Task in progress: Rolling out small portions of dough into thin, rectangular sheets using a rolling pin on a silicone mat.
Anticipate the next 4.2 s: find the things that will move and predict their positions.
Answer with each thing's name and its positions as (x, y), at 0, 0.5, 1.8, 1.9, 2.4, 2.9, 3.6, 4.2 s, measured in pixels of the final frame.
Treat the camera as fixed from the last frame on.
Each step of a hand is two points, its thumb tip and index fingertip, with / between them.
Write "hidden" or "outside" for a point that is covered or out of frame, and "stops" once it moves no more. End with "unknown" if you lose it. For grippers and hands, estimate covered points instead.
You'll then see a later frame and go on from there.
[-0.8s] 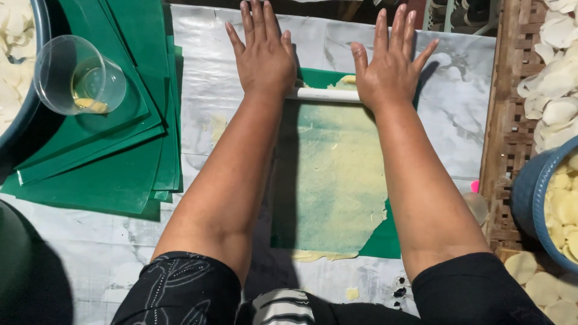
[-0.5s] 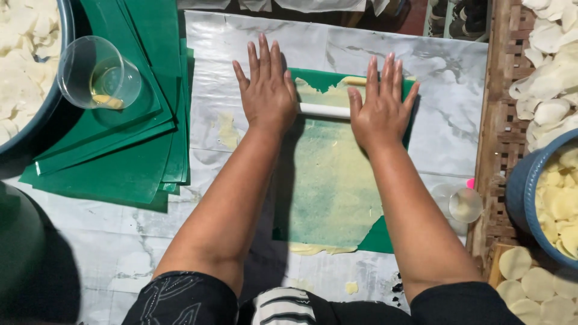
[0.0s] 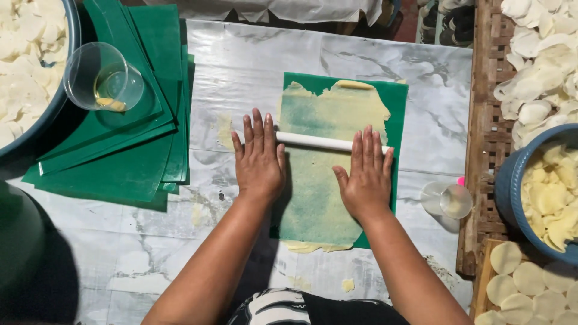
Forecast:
white rolling pin: (318, 142) (322, 96) (312, 158) (311, 178) (312, 189) (305, 220) (323, 257) (316, 253)
left hand: (285, 142)/(270, 113) (286, 53)/(273, 26) (271, 155)/(277, 143) (269, 176)/(276, 164) (281, 155)/(272, 124) (273, 212)/(262, 183) (287, 248)/(284, 224) (301, 250)/(302, 227)
right hand: (334, 164)/(358, 131) (341, 59)/(360, 31) (356, 171)/(351, 157) (354, 190)/(349, 175) (340, 167)/(352, 138) (332, 223)/(339, 196) (372, 266)/(370, 255) (433, 200)/(434, 200)

